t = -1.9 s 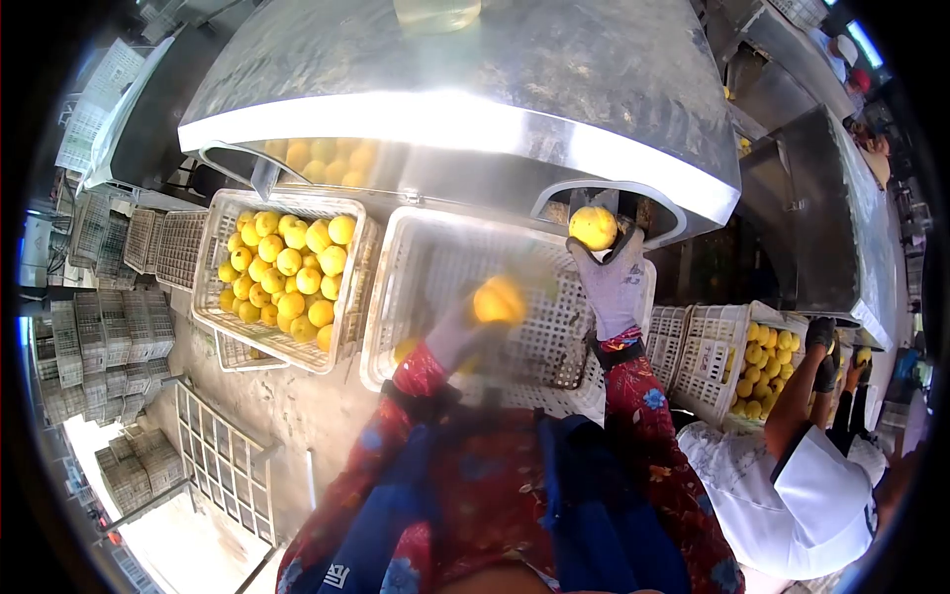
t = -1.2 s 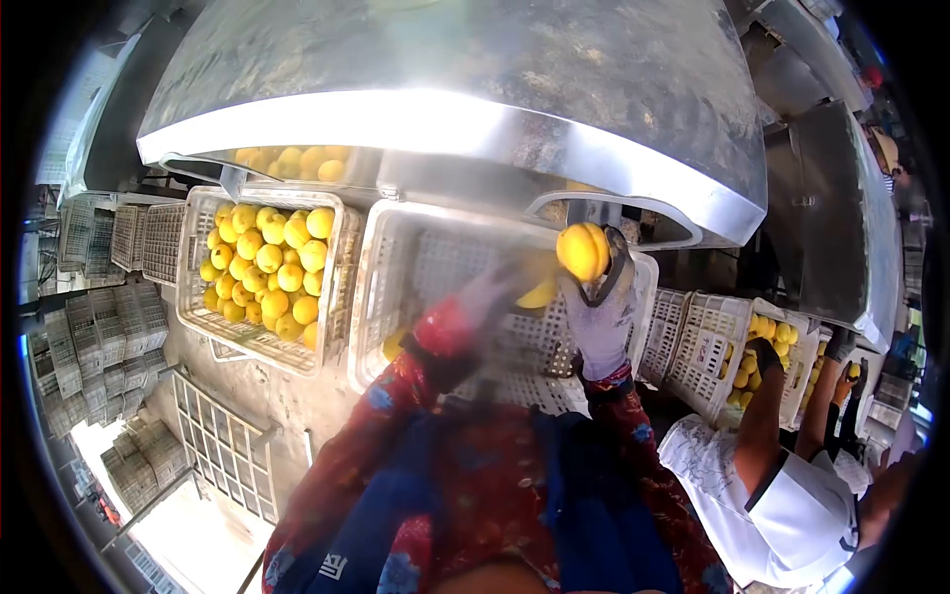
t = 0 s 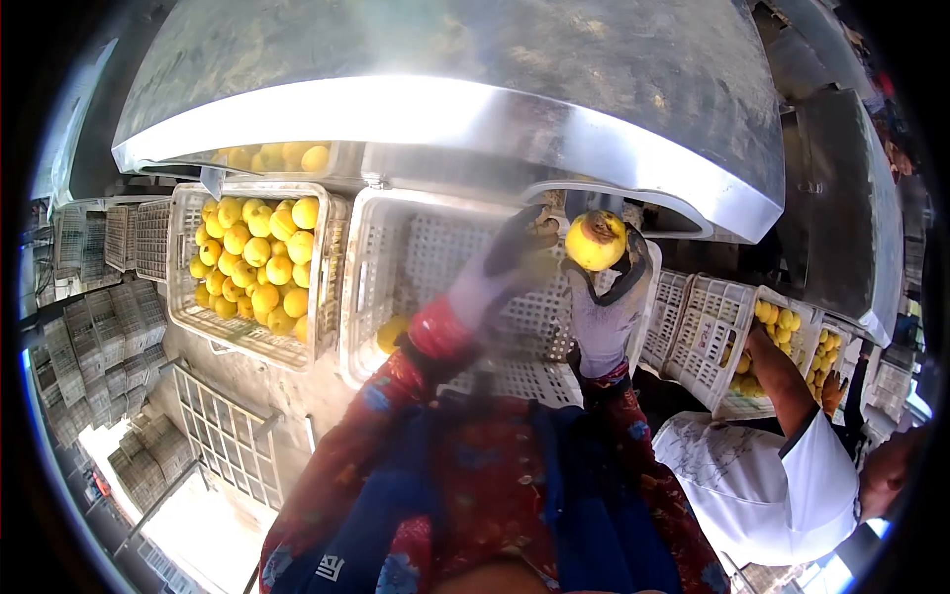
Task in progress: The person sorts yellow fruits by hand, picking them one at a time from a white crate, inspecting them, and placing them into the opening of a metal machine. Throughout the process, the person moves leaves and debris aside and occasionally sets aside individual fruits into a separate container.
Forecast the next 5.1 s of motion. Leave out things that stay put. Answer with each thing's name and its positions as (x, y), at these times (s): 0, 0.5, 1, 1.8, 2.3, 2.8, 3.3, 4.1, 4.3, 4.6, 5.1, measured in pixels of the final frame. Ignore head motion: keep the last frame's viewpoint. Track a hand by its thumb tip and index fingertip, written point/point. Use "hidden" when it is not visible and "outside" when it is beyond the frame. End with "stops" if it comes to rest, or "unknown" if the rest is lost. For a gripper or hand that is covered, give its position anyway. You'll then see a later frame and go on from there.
yellow fruit: hidden (449, 334) (459, 323) (588, 258) hidden hidden hidden hidden hidden hidden hidden
yellow fruit: hidden hidden hidden (505, 285) (509, 267) (598, 226) hidden hidden hidden hidden hidden
yellow fruit: hidden hidden hidden (483, 333) (486, 334) (478, 336) (477, 331) (498, 260) (515, 254) (568, 250) hidden
yellow fruit: hidden hidden hidden (538, 282) (541, 290) (524, 289) (523, 268) hidden hidden hidden hidden
left hand: (539, 272)/(539, 211) (429, 337)/(420, 317) (428, 329)/(415, 315) (509, 312)/(511, 256) (493, 313)/(520, 254) (500, 348)/(515, 292) (484, 284)/(529, 262) (465, 246)/(509, 236) (528, 279)/(516, 219) (518, 275)/(522, 224) (353, 311)/(339, 295)
right hand: (574, 264)/(633, 230) (560, 244)/(587, 222) (453, 330)/(456, 310) (570, 285)/(628, 250) (531, 323)/(575, 245) (583, 250)/(638, 219) (557, 305)/(589, 246) (601, 186)/(655, 175) (539, 295)/(585, 239) (550, 279)/(607, 241) (610, 178)/(653, 175)

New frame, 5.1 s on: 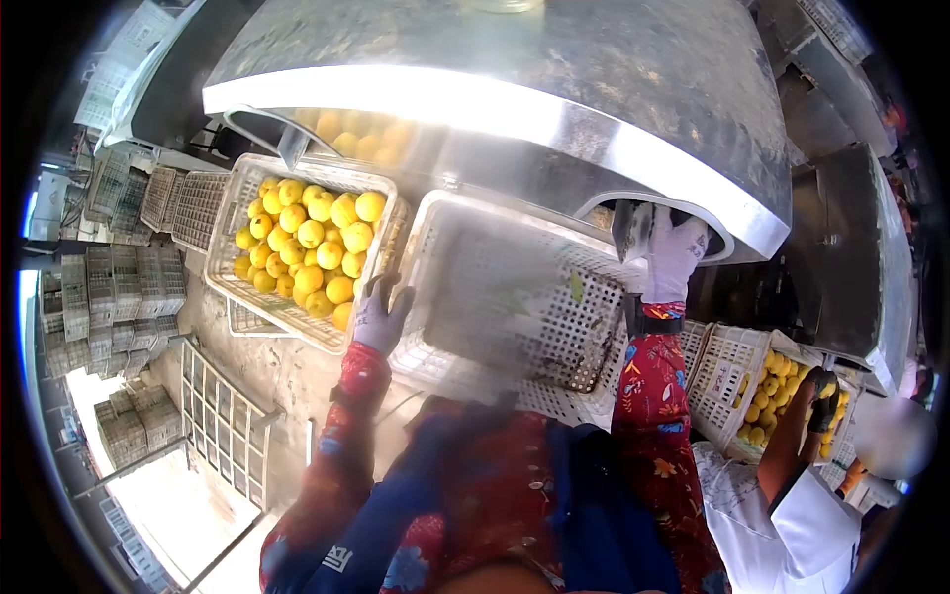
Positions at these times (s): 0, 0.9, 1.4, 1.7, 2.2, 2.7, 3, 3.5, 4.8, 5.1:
yellow fruit: hidden hidden (233, 245) (245, 217) (287, 137) hidden hidden hidden hidden hidden
yellow fruit: hidden hidden hidden hidden hidden (308, 230) (275, 205) (275, 135) hidden hidden
yellow fruit: hidden hidden hidden hidden hidden hidden (249, 210) (235, 179) hidden hidden
yellow fruit: hidden hidden hidden hidden hidden hidden hidden hidden (308, 226) (276, 209)
left hand: (409, 292)/(397, 277) (269, 313)/(267, 299) (228, 255)/(238, 224) (248, 228)/(247, 199) (276, 212)/(283, 193) (292, 233)/(298, 202) (240, 216)/(255, 203) (231, 185)/(245, 167) (281, 242)/(288, 222) (263, 216)/(277, 208)
right hand: (652, 204)/(686, 205) (340, 233)/(349, 201) (235, 271)/(235, 220) (239, 238)/(237, 199) (279, 152)/(299, 133) (314, 218)/(334, 201) (266, 222)/(286, 192) (272, 151)/(285, 123) (303, 239)/(313, 211) (266, 226)/(289, 191)

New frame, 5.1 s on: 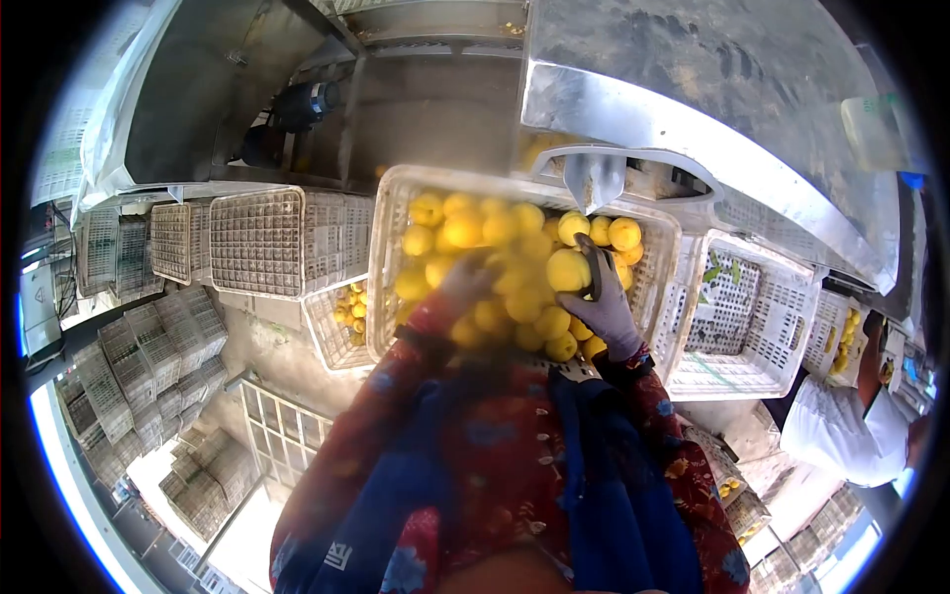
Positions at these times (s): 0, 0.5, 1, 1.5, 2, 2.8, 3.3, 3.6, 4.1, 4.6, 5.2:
yellow fruit: (567, 270) (600, 197) hidden hidden hidden hidden hidden hidden hidden hidden hidden
yellow fruit: hidden (525, 248) (572, 223) hidden hidden hidden hidden hidden hidden hidden hidden
yellow fruit: hidden hidden hidden hidden (523, 276) (540, 219) (603, 178) hidden hidden hidden hidden
yellow fruit: hidden hidden hidden hidden hidden hidden hidden hidden (521, 227) (550, 259) hidden
yellow fruit: hidden hidden hidden hidden hidden hidden hidden hidden (451, 229) (501, 256) (523, 222)
left hand: (505, 270)/(506, 251) (509, 268)/(514, 213) (560, 250)/(556, 191) (528, 313)/(542, 287) (514, 298)/(521, 254) (530, 255)/(521, 181) (537, 238)/(546, 214) (510, 240)/(492, 202) (459, 241)/(455, 219) (497, 294)/(508, 228) (523, 253)/(515, 183)
right hand: (561, 296)/(579, 242) (578, 216)/(630, 184) (561, 257)/(603, 203) (607, 226)/(626, 201) (563, 315)/(575, 263) (585, 233)/(627, 183) (588, 194)/(632, 169) (622, 172)/(643, 160) (514, 242)/(536, 217) (546, 296)/(580, 237) (607, 171)/(656, 150)

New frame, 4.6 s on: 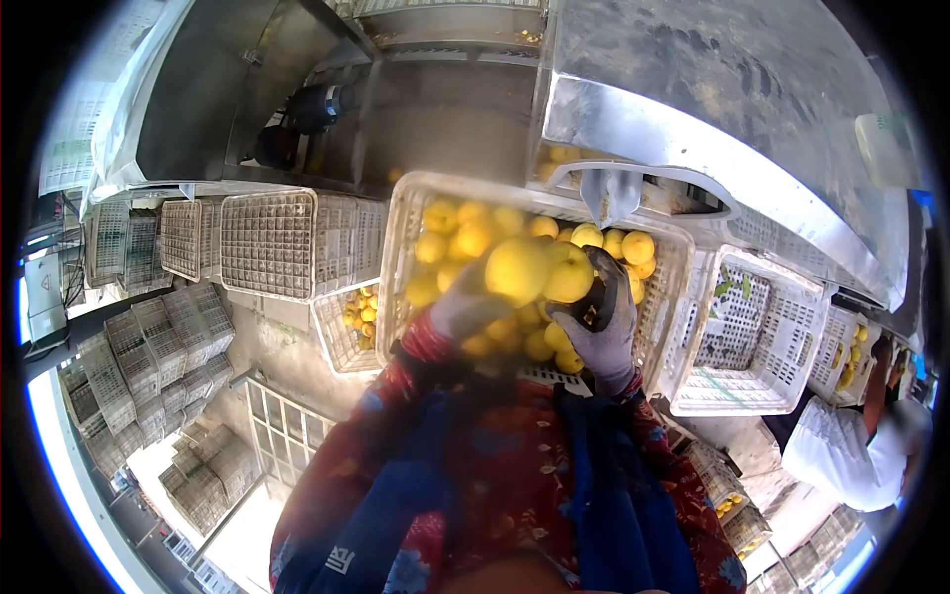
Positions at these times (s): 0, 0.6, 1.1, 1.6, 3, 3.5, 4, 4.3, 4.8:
yellow fruit: (517, 269) (540, 236) (615, 180) hidden hidden hidden hidden hidden hidden
yellow fruit: hidden hidden hidden (501, 239) (598, 227) hidden hidden hidden hidden
yellow fruit: hidden hidden hidden hidden hidden (622, 271) (620, 283) (610, 285) (615, 181)
yellow fruit: hidden hidden hidden hidden hidden hidden hidden (550, 270) (536, 234)
left hand: (512, 308)/(524, 241) (539, 267)/(533, 196) (517, 241)/(503, 206) (506, 256)/(486, 216) (580, 271)/(551, 182) (534, 273)/(536, 249) (520, 287)/(536, 272) (547, 304)/(541, 239) (535, 264)/(527, 196)
right hand: (560, 310)/(595, 252) (624, 186)/(673, 166) (612, 191)/(643, 170) (623, 256)/(651, 245) (579, 262)/(628, 214) (633, 272)/(657, 245) (607, 316)/(638, 262) (598, 325)/(637, 265) (603, 190)/(649, 167)

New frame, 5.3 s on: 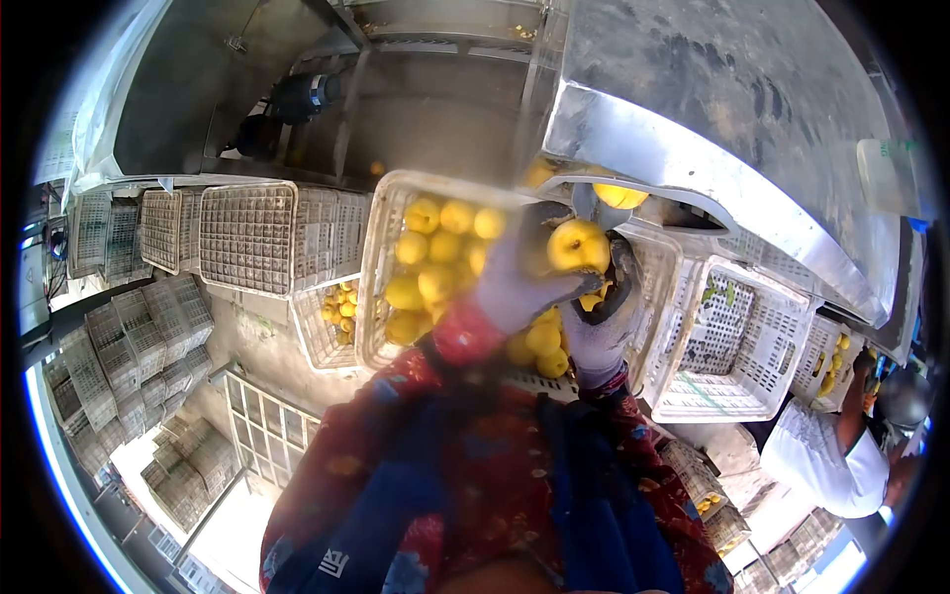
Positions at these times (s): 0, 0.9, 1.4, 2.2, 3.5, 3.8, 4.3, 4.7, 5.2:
yellow fruit: hidden hidden (607, 284) (614, 199) (686, 176) hidden hidden hidden hidden
yellow fruit: hidden hidden hidden hidden (582, 278) (586, 290) (614, 332) (616, 368) (598, 302)
left hand: (580, 280)/(560, 204) (529, 279)/(513, 233) (521, 336)/(519, 290) (516, 340)/(516, 293) (519, 337)/(518, 290) (518, 331)/(524, 284) (509, 339)/(525, 314) (531, 378)/(546, 329) (549, 348)/(555, 293)
right hand: (568, 283)/(610, 242) (613, 182)/(660, 165) (604, 300)/(621, 269) (589, 229)/(643, 219) (586, 259)/(615, 243) (575, 309)/(597, 284) (625, 371)/(637, 316) (600, 416)/(648, 357) (585, 346)/(632, 303)

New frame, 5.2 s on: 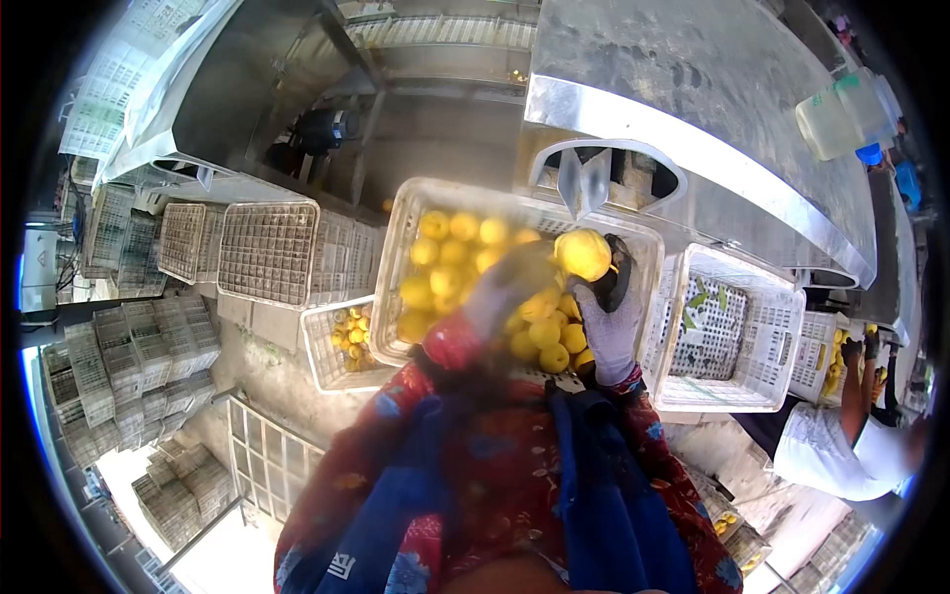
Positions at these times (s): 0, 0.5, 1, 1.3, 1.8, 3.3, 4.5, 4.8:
yellow fruit: hidden (531, 222) (585, 182) hidden hidden hidden hidden hidden
yellow fruit: hidden hidden hidden hidden hidden hidden (588, 253) (587, 174)
yellow fruit: hidden hidden hidden hidden hidden hidden (544, 251) (536, 229)
left hand: (543, 288)/(545, 245) (527, 242)/(529, 227) (539, 221)/(546, 196) (524, 272)/(523, 258) (550, 346)/(557, 327) (537, 234)/(531, 216) (544, 267)/(535, 232) (537, 251)/(529, 199)
right hand: (573, 283)/(608, 246) (595, 181)/(631, 161) (571, 203)/(612, 175) (583, 163)/(621, 144) (568, 285)/(581, 258) (569, 178)/(614, 156) (579, 281)/(609, 238) (576, 193)/(618, 168)

